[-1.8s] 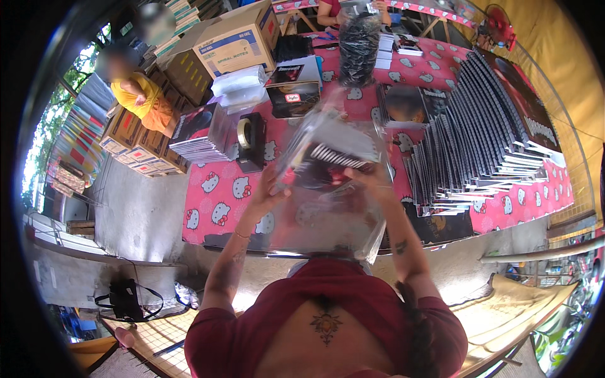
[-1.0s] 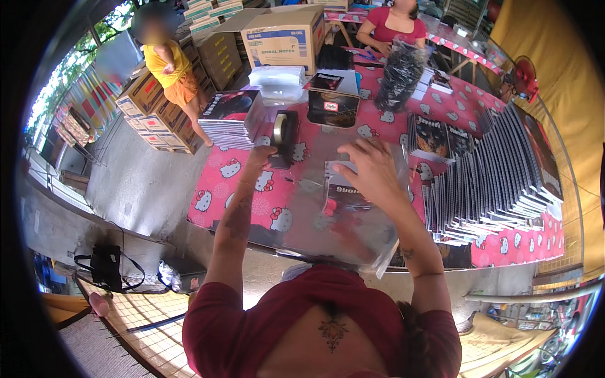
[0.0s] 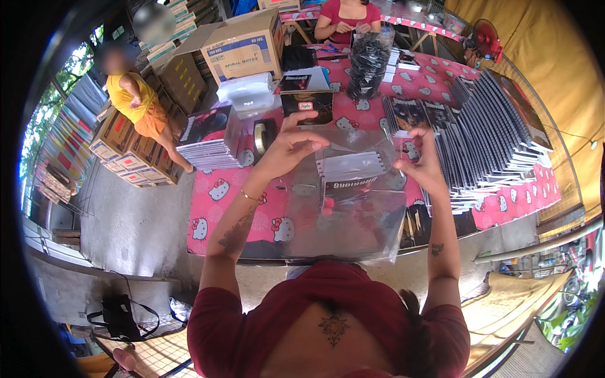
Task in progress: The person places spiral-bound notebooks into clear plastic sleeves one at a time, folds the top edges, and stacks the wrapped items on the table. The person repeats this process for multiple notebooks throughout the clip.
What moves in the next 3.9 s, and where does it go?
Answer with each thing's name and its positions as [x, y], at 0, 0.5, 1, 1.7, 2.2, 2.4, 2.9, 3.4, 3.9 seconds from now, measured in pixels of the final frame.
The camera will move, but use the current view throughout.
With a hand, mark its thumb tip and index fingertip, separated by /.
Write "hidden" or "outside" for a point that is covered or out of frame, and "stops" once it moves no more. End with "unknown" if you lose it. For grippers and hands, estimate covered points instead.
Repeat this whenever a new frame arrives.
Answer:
left hand: [321, 149]/[326, 146] [353, 160]/[360, 142] [357, 166]/[365, 138] [332, 142]/[334, 139] [338, 145]/[339, 140] [336, 142]/[335, 138] [338, 143]/[336, 137] [337, 140]/[336, 134] [354, 152]/[354, 150]
right hand: [383, 172]/[393, 145] [360, 198]/[349, 173] [343, 139]/[341, 125] [362, 195]/[356, 167] [357, 140]/[351, 132] [348, 141]/[346, 132] [344, 140]/[343, 135] [348, 141]/[351, 134] [367, 198]/[354, 167]

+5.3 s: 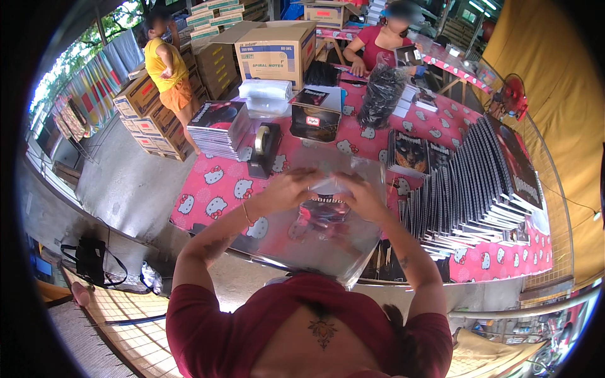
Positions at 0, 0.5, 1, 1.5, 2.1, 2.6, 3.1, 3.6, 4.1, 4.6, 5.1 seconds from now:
plastic-wrapped bundle of spiral notebooks: [324, 200] [328, 196] [328, 194] [327, 194] [326, 196] [320, 195] [228, 110] [223, 105] [217, 105] stops
left hand: [315, 197]/[322, 175] [324, 176]/[318, 160] [277, 145]/[272, 149] [247, 171]/[249, 171] [317, 173]/[319, 172] [299, 199]/[303, 175] [219, 120]/[208, 107] [212, 110]/[195, 117] [198, 110]/[196, 96] [473, 169]/[501, 137] [483, 160]/[499, 124]
right hand: [339, 197]/[337, 178] [338, 181]/[340, 165] [341, 175]/[342, 162] [340, 174]/[340, 163] [336, 176]/[338, 161] [317, 202]/[324, 168] [285, 307]/[288, 239] [276, 366]/[268, 360] [523, 291]/[526, 266] [515, 216]/[535, 207] [522, 183]/[556, 164]

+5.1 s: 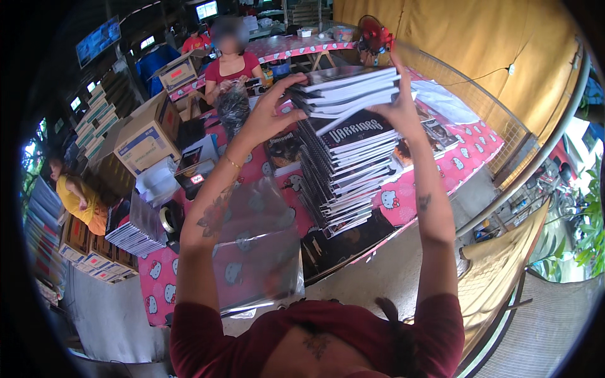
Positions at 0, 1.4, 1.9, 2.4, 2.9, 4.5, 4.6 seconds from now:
bundle of black spiral notebooks: [345, 93] [167, 274] [161, 274] [163, 273] [163, 274] [245, 236] [245, 236]
left hand: [308, 119]/[305, 77] [170, 288]/[153, 277] [150, 281]/[125, 263] [156, 284]/[129, 265] [151, 282]/[126, 262] [225, 262]/[222, 263] [228, 272]/[225, 271]
right hand: [372, 105]/[395, 59] [167, 277]/[162, 249] [172, 277]/[166, 251] [172, 278]/[165, 248] [174, 282]/[168, 254] [281, 261]/[285, 257] [284, 270]/[285, 264]

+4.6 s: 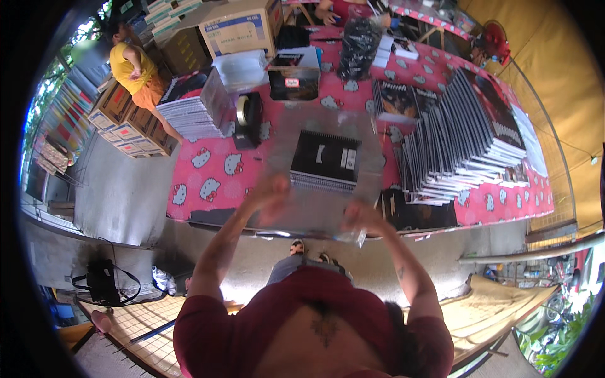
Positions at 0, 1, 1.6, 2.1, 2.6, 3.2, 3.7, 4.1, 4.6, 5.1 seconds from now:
clear plastic sheet: [320, 175] [330, 163] [330, 156] [332, 156] [332, 154] [332, 152] [327, 155] [326, 156] [328, 153] [331, 155]
left hand: [290, 189]/[284, 186] [291, 157]/[281, 158] [298, 134]/[289, 142] [343, 125]/[343, 123] [346, 117]/[348, 112] [342, 123]/[347, 118] [334, 166]/[337, 156] [330, 171]/[334, 162] [335, 172]/[339, 157] [338, 175]/[342, 159]
right hand: [348, 212]/[352, 207] [380, 176]/[379, 171] [355, 190]/[365, 178] [317, 195]/[323, 175] [319, 194]/[324, 174] [315, 188]/[324, 168] [317, 190]/[326, 165] [336, 170]/[339, 161] [358, 155]/[361, 133] [364, 174]/[374, 151]

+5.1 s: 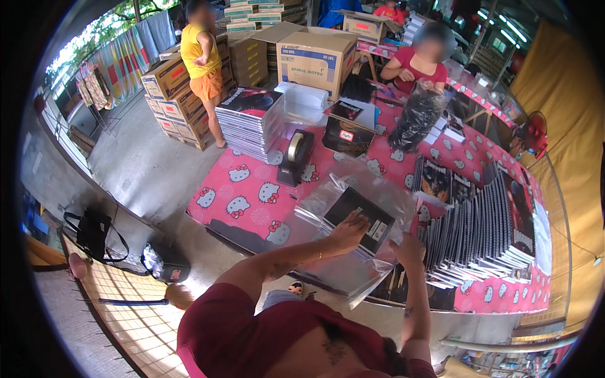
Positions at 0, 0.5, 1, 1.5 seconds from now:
left hand: [359, 237]/[368, 223] [331, 218]/[333, 205] [285, 163]/[287, 166] [317, 198]/[313, 201]
right hand: [384, 243]/[398, 223] [359, 254]/[368, 235] stops

